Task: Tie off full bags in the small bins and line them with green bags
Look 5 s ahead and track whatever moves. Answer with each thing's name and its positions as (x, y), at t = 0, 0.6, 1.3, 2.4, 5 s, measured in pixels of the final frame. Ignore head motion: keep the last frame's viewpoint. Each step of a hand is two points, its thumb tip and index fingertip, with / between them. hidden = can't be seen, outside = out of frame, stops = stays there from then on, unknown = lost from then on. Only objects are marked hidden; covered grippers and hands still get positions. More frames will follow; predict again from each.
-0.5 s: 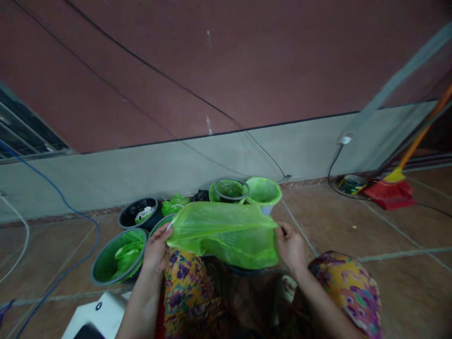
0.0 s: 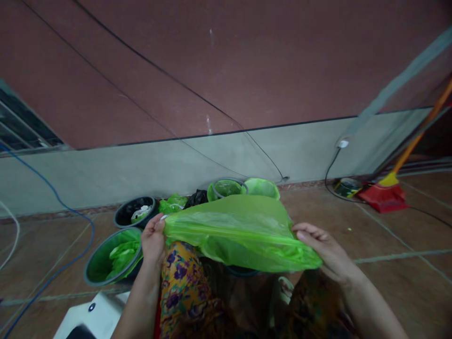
green plastic bin bag: (237, 234) (263, 214) (285, 222) (237, 224) (243, 250)
left hand: (167, 219)/(163, 216) (213, 218)/(213, 212) (217, 230)/(220, 231) (176, 213)/(176, 217) (229, 234)/(225, 231)
right hand: (288, 234)/(285, 236) (232, 240)/(228, 219) (249, 202)/(246, 205) (299, 248)/(291, 246) (245, 229)/(246, 235)

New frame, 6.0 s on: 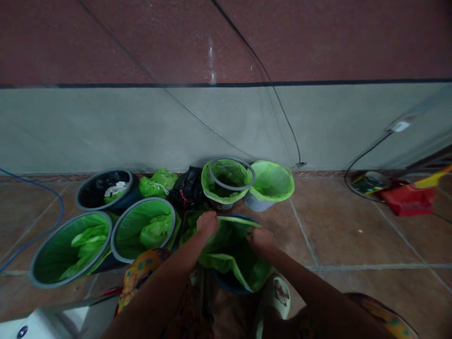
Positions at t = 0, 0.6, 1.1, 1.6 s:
left hand: (215, 219)/(216, 221) (225, 219)/(225, 217) (229, 218)/(231, 222) (236, 227)/(234, 231)
right hand: (249, 237)/(250, 234) (252, 222)/(252, 225) (244, 224)/(242, 215) (244, 218)/(240, 219)

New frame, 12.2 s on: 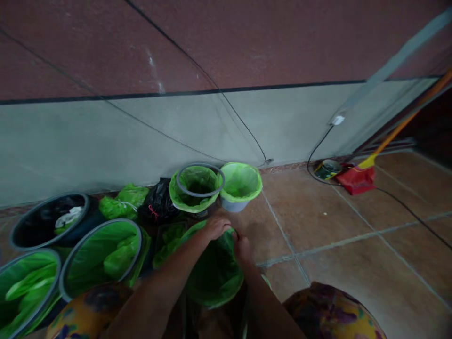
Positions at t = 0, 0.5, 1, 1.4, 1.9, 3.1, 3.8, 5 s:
green plastic bin bag: (213, 265) (214, 263) (215, 252) (215, 251) (216, 253) (223, 257) (223, 260) (223, 261)
small dark blue bin: (213, 268) (214, 267) (216, 255) (215, 254) (216, 256) (223, 260) (224, 262) (223, 264)
left hand: (231, 226)/(233, 228) (217, 228)/(222, 223) (197, 226)/(195, 216) (170, 230)/(174, 232) (177, 236)/(182, 238) (190, 231)/(186, 232) (202, 228)/(203, 227) (205, 225)/(207, 225)
right hand: (235, 233)/(234, 232) (237, 242)/(236, 238) (242, 238)/(252, 237) (236, 214)/(233, 217) (229, 224)/(235, 214) (234, 228)/(237, 216) (220, 219)/(217, 216) (216, 220)/(214, 220)

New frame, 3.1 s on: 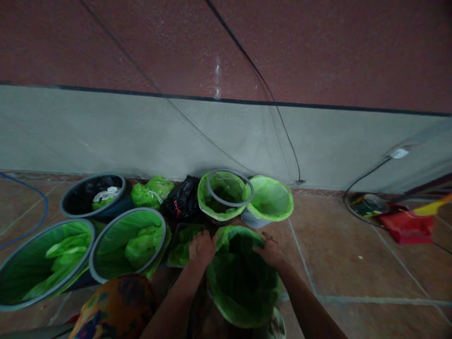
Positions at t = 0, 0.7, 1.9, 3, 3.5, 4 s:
left hand: (213, 237)/(208, 237) (224, 237)/(224, 236) (227, 234)/(228, 234) (257, 235)/(258, 234) (236, 233)/(236, 218) (198, 246)/(198, 241)
right hand: (256, 245)/(261, 233) (244, 232)/(240, 228) (239, 231)/(235, 231) (269, 256)/(265, 250) (269, 258)/(265, 256) unknown

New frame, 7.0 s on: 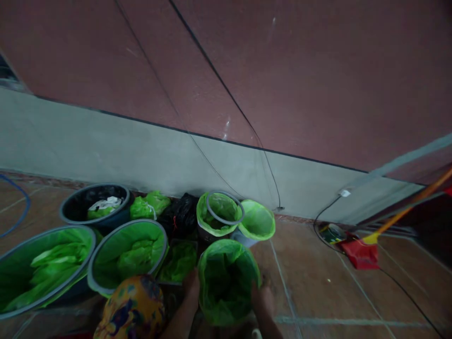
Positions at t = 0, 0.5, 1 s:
grey bin rim ring: (225, 207) (226, 209) (246, 242)
right hand: (252, 278)/(252, 276) (221, 224)/(219, 221) (247, 283)/(237, 273)

